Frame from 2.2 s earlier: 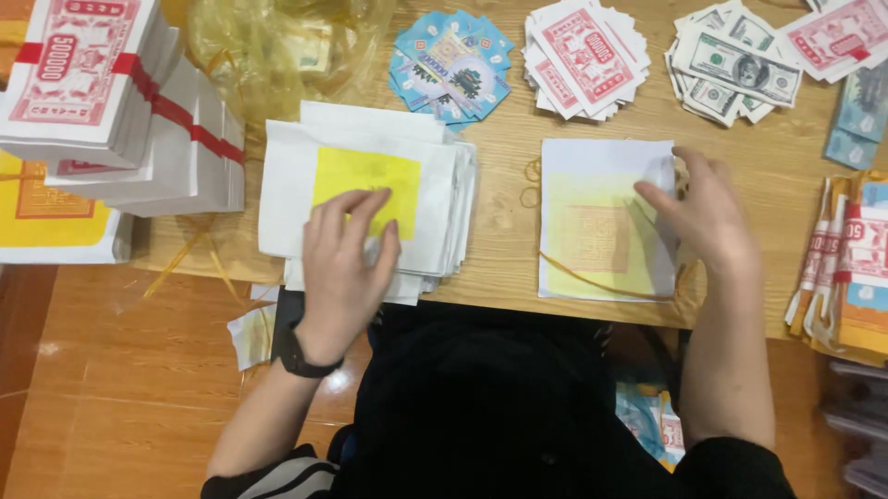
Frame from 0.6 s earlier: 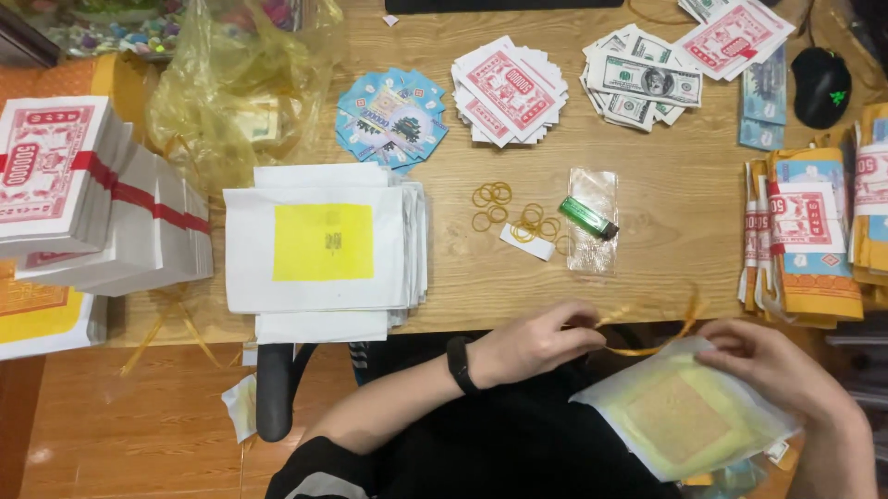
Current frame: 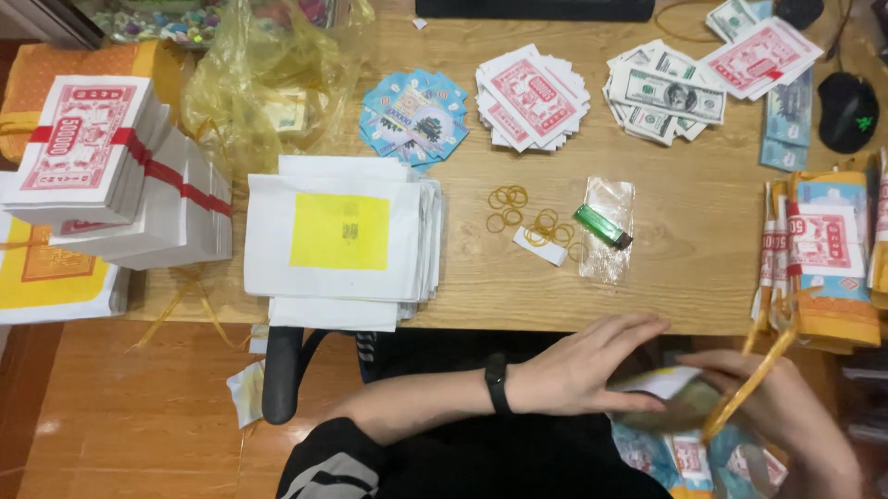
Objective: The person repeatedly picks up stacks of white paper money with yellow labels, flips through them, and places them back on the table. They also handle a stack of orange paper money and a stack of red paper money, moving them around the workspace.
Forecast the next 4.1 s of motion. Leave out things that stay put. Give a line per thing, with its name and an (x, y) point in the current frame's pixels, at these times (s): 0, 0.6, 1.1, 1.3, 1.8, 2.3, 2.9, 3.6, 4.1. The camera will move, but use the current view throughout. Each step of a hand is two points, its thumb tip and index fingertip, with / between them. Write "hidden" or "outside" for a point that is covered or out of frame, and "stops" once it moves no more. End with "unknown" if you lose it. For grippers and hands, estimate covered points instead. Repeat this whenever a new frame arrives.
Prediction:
white paper sheet with pale yellow square: (669, 396) (222, 448) hidden hidden hidden hidden hidden hidden hidden
yellow ribbon strip: (749, 381) (256, 389) hidden hidden hidden hidden hidden hidden hidden
green lighter: (602, 227) (602, 227) (590, 224) (524, 214) (447, 122) (420, 62) (402, 112) stops
left hand: (650, 409)/(665, 323) (228, 421)/(247, 416) (241, 394)/(228, 363) (248, 386)/(246, 360) (251, 384)/(255, 349) (143, 373)/(168, 344) (8, 235)/(29, 226) (58, 168)/(55, 174) (58, 157)/(48, 190)
right hand: (694, 377)/(676, 362) (587, 314)/(571, 296) (589, 243)/(594, 220) (527, 231)/(528, 205) (446, 135)/(451, 107) (427, 73)/(420, 52) (408, 113)/(401, 91) (482, 104)/(476, 91) (492, 106)/(484, 95)

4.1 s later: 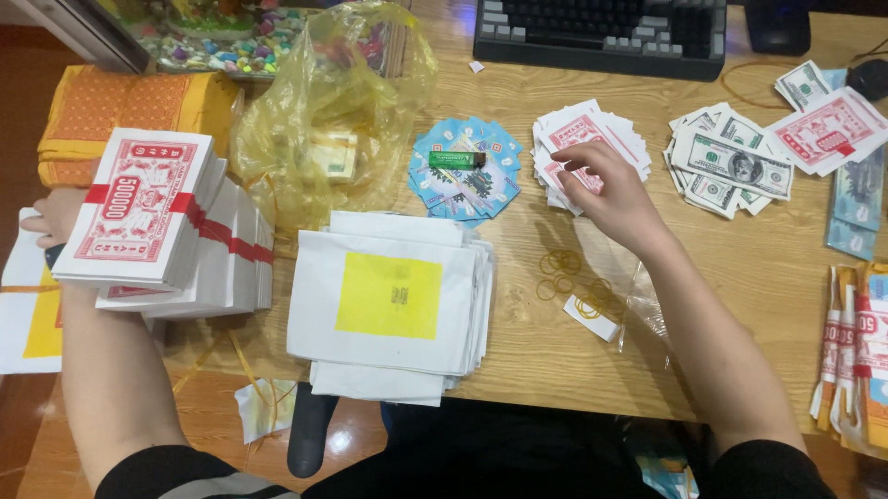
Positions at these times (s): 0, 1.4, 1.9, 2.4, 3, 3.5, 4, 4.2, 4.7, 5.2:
tied stack of orange patterned paper: (136, 118) (127, 114) (189, 116) (360, 121) (663, 355) (623, 334) (627, 329) (631, 324) (633, 325) (633, 334)
orange patterned paper sheet: hidden hidden hidden hidden hidden hidden hidden hidden (635, 319) (632, 350)
left hand: (96, 173)/(82, 205) (87, 121)/(93, 134) unknown
right hand: (562, 175)/(553, 162) (550, 172)/(540, 159) (550, 167)/(539, 156) (632, 178)/(575, 172) (735, 368)/(728, 310) (675, 347)/(698, 303) (698, 388)/(703, 361) (718, 392)/(716, 356) (700, 395)/(713, 341) (681, 408)/(650, 403)

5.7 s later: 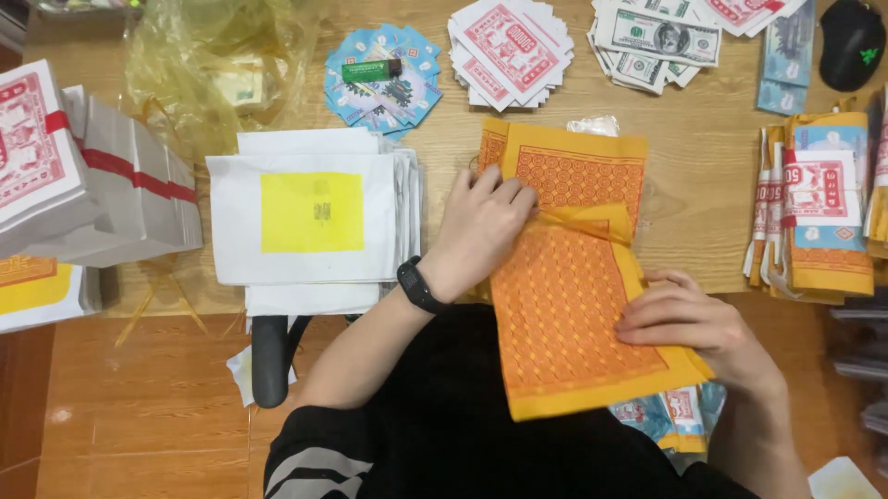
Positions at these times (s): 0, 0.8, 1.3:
tied stack of orange patterned paper: (566, 194) (590, 229) (590, 229)
orange patterned paper sheet: (583, 316) (492, 211) (560, 200)
left hand: (532, 200)/(520, 209) (471, 198)/(475, 174) (582, 239)/(563, 136)
right hand: (655, 352)/(624, 341) (641, 151)/(625, 146) (570, 232)/(598, 152)

